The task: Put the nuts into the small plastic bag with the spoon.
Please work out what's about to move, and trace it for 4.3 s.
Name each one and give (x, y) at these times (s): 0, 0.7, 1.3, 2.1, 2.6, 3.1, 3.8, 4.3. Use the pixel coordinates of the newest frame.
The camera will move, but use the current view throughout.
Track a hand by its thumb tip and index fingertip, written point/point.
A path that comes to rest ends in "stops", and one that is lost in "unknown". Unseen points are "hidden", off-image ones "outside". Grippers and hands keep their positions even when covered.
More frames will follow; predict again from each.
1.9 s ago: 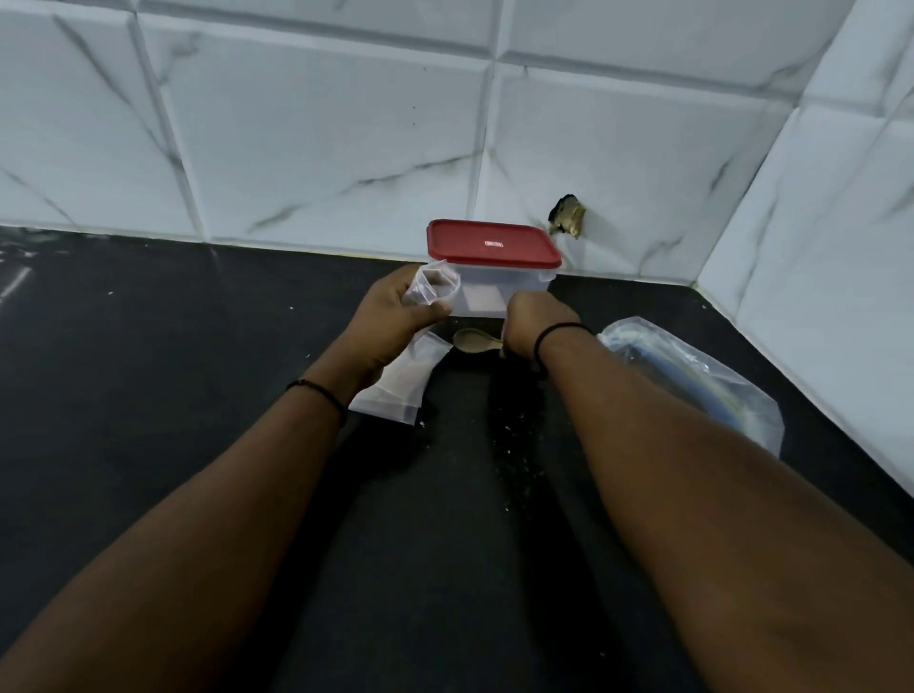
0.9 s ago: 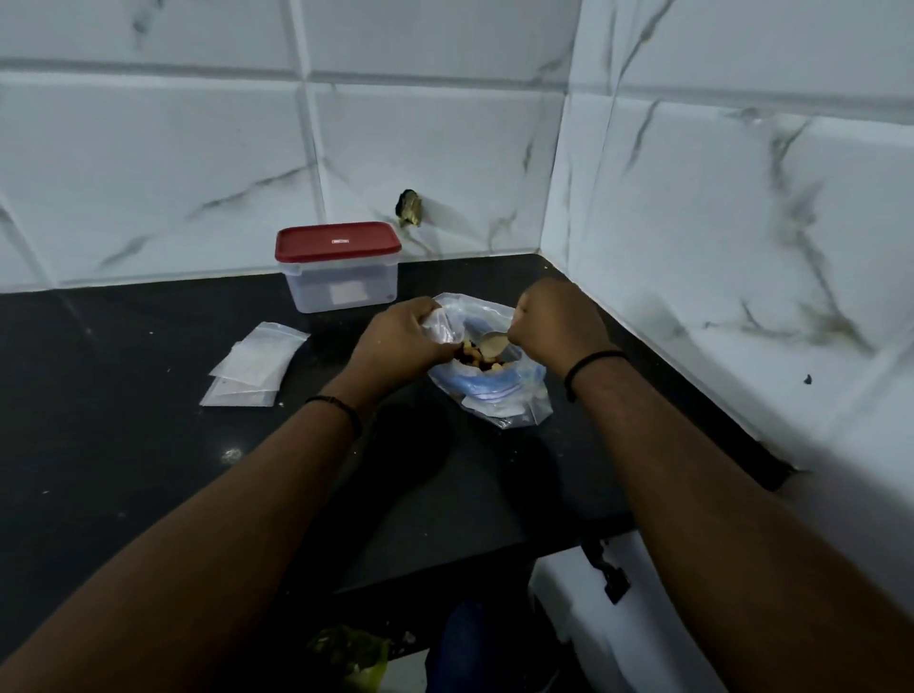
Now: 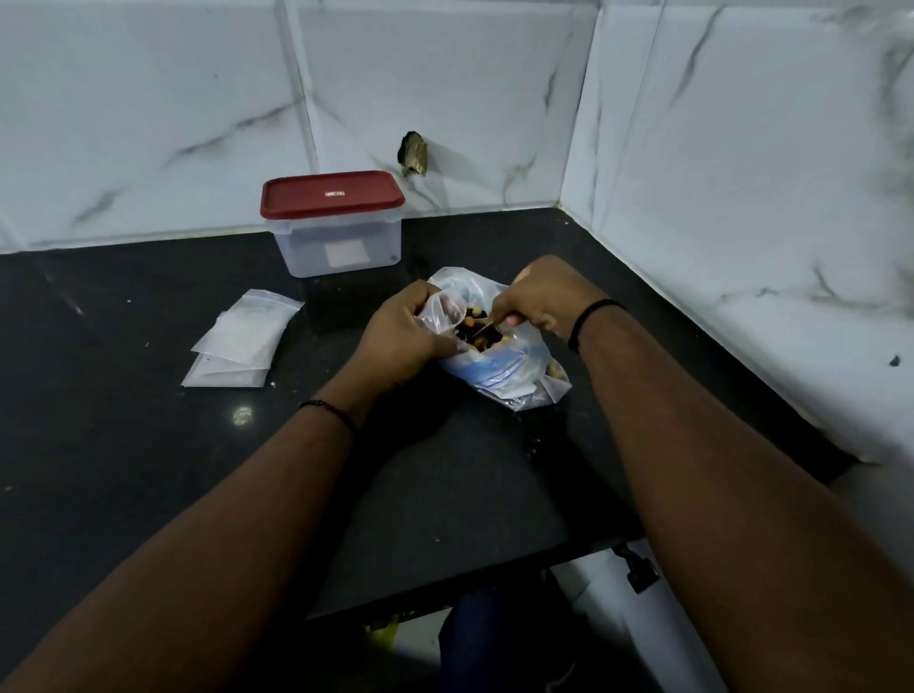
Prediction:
small clear zip bag: (441, 313) (409, 289) (393, 273) (431, 306) (430, 308) (417, 297) (402, 285) (431, 310)
wooden spoon: (487, 326) (501, 271) (406, 247) (506, 286) (499, 294) (507, 264) (397, 237) (512, 294)
left hand: (463, 345)/(454, 309) (442, 312)/(423, 293) (427, 284)/(409, 264) (455, 328)/(441, 300) (446, 335)/(441, 302) (445, 316)/(431, 284) (436, 297)/(417, 276) (449, 333)/(440, 298)
right hand: (495, 320)/(508, 322) (516, 264)/(518, 263) (401, 234)/(417, 207) (505, 260)/(528, 268) (499, 274)/(511, 288) (526, 250)/(530, 254) (378, 221)/(401, 207) (514, 266)/(530, 281)

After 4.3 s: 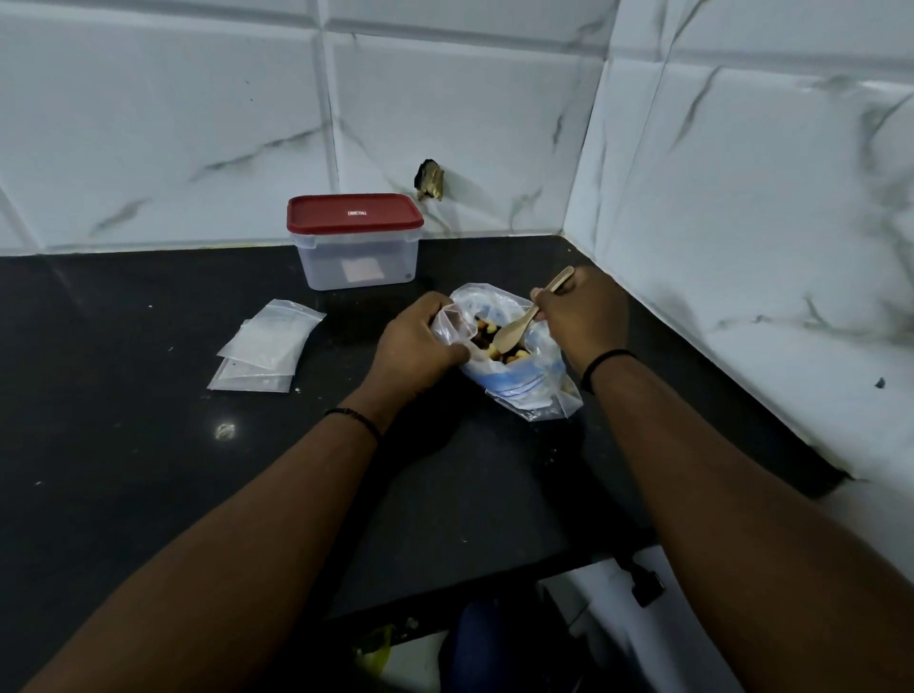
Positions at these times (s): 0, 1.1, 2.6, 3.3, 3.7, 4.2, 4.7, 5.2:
small clear zip bag: (453, 326) (447, 323) (444, 318) (437, 313) (432, 295) (404, 290) (411, 312) (361, 266)
wooden spoon: (528, 314) (526, 320) (511, 312) (543, 286) (474, 240) (522, 271) (530, 330) (530, 330)
left hand: (469, 348)/(462, 315) (468, 348)/(458, 318) (462, 343)/(454, 315) (462, 332)/(448, 307) (469, 313)/(449, 289) (444, 304)/(418, 281) (391, 246)/(415, 283) (347, 230)/(361, 233)
right hand: (531, 288)/(545, 303) (545, 309)/(540, 311) (514, 290)/(530, 299) (556, 273)/(565, 277) (475, 209)/(492, 220) (532, 253)/(542, 261) (533, 278)/(567, 268) (379, 244)/(379, 258)

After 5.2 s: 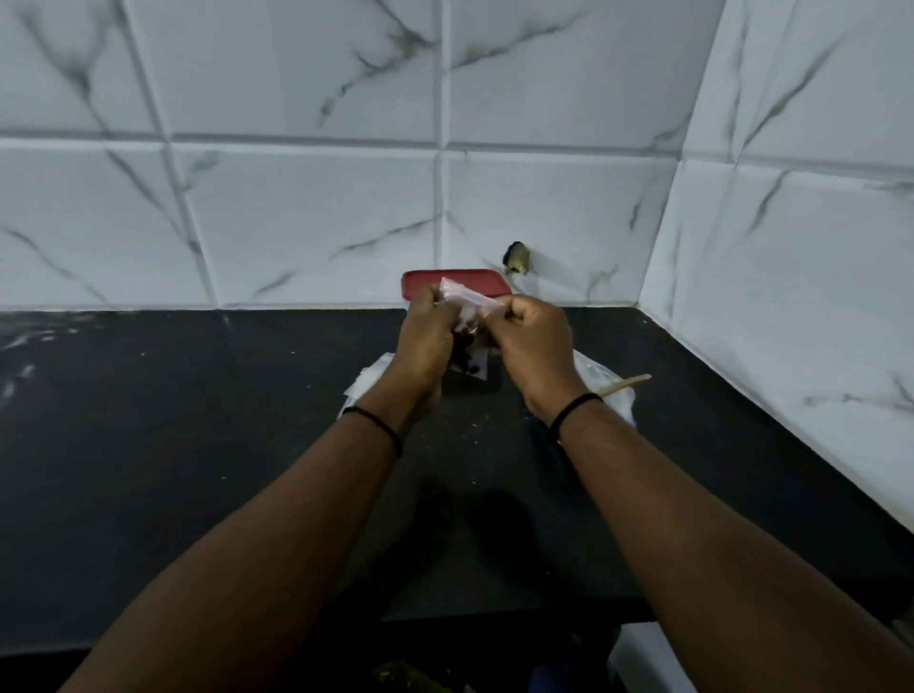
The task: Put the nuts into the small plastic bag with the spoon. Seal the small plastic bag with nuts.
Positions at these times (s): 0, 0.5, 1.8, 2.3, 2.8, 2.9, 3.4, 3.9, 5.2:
small clear zip bag: (468, 329) (416, 304) (378, 365) (270, 452) stops
small clear zip bag: (370, 377) (370, 377) (370, 377) (370, 377) (382, 379) (384, 375) (409, 344) (467, 366) (450, 341)
left hand: (456, 301)/(466, 302) (376, 269)/(386, 272) (360, 332)/(357, 343) (259, 411)/(249, 423) (370, 384)/(351, 399) (372, 384)/(357, 396) (397, 326)/(394, 329) (437, 336)/(424, 351) (426, 342)/(421, 350)
right hand: (479, 311)/(478, 322) (411, 298)/(419, 307) (397, 334)/(405, 340) (316, 403)/(328, 414) (384, 367)/(408, 374) (393, 367)/(406, 370) (430, 337)/(427, 334) (485, 345)/(485, 343) (478, 348)/(479, 354)

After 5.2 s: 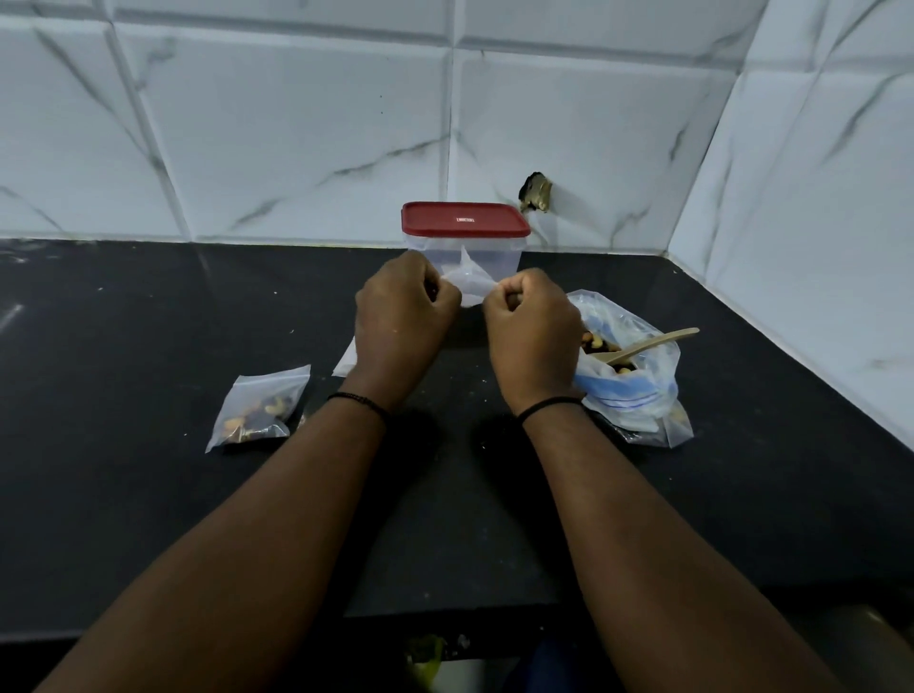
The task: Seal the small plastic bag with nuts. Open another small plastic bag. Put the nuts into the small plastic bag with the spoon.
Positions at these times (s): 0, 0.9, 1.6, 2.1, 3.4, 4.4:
wooden spoon: (641, 346) (641, 346) (641, 346) (641, 346) (627, 318) (614, 313)
small clear zip bag: (468, 280) (475, 291) (472, 297) (460, 294) (569, 326) (547, 318)
left hand: (438, 281)/(433, 290) (468, 338)/(474, 262) (494, 315)/(481, 286) (486, 315)/(475, 293) (587, 351)/(576, 316) (547, 348)/(549, 314)
right hand: (502, 290)/(502, 297) (483, 315)/(475, 291) (475, 310)/(478, 302) (455, 299)/(449, 274) (661, 303)/(651, 303) (630, 305)/(635, 306)

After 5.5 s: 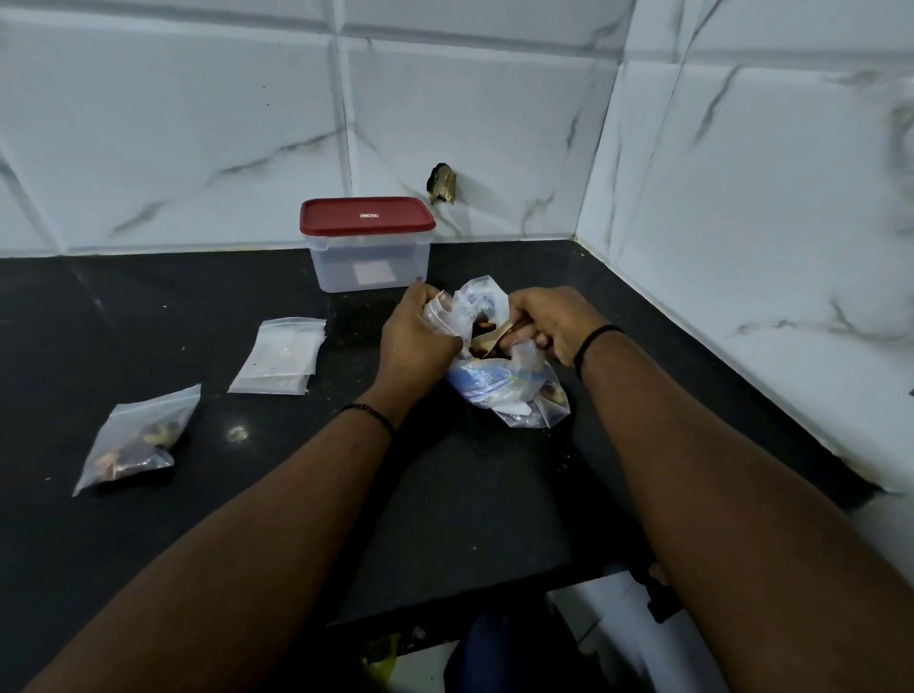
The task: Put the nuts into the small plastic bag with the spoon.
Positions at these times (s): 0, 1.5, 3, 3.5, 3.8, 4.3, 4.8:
wooden spoon: (497, 334) (531, 306) (526, 311) (469, 258) (436, 245) (528, 316) (498, 344)
small clear zip bag: (444, 314) (434, 316) (426, 310) (431, 306) (421, 302) (432, 318) (427, 320)
left hand: (457, 338)/(448, 306) (464, 333)/(439, 306) (458, 331)/(432, 302) (467, 323)/(442, 294) (464, 306)/(432, 284) (456, 346)/(443, 319) (444, 351)/(437, 317)
right hand: (518, 325)/(514, 324) (535, 285)/(548, 303) (542, 303)/(536, 308) (481, 242)/(480, 254) (431, 229)/(460, 241) (533, 299)/(535, 321) (508, 331)/(507, 339)

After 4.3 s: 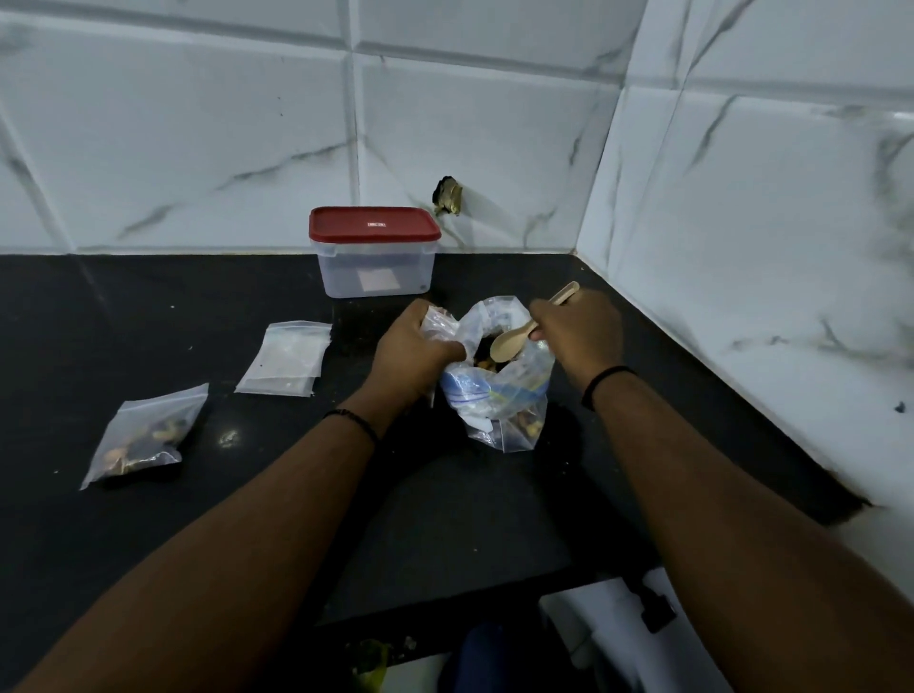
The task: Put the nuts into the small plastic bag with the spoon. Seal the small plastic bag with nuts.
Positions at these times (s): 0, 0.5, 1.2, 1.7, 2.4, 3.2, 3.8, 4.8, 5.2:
wooden spoon: (531, 326) (502, 352) (528, 311) (463, 265) (525, 315) (496, 346) (495, 269) (506, 351) (548, 326)
small clear zip bag: (438, 326) (433, 327) (439, 318) (430, 314) (435, 326) (428, 323) (432, 315) (415, 306) (421, 300)
left hand: (461, 353)/(449, 326) (448, 358)/(442, 325) (471, 336)/(450, 308) (468, 328)/(443, 298) (453, 359)/(446, 324) (441, 353)/(439, 322) (463, 335)/(441, 305) (460, 305)/(419, 291) (386, 262)/(421, 285)
right hand: (536, 310)/(538, 331) (511, 341)/(510, 348) (549, 300)/(542, 301) (469, 245)/(478, 264) (527, 304)/(539, 320) (513, 337)/(508, 340) (517, 258)/(510, 264) (524, 325)/(538, 350) (418, 289)/(432, 297)

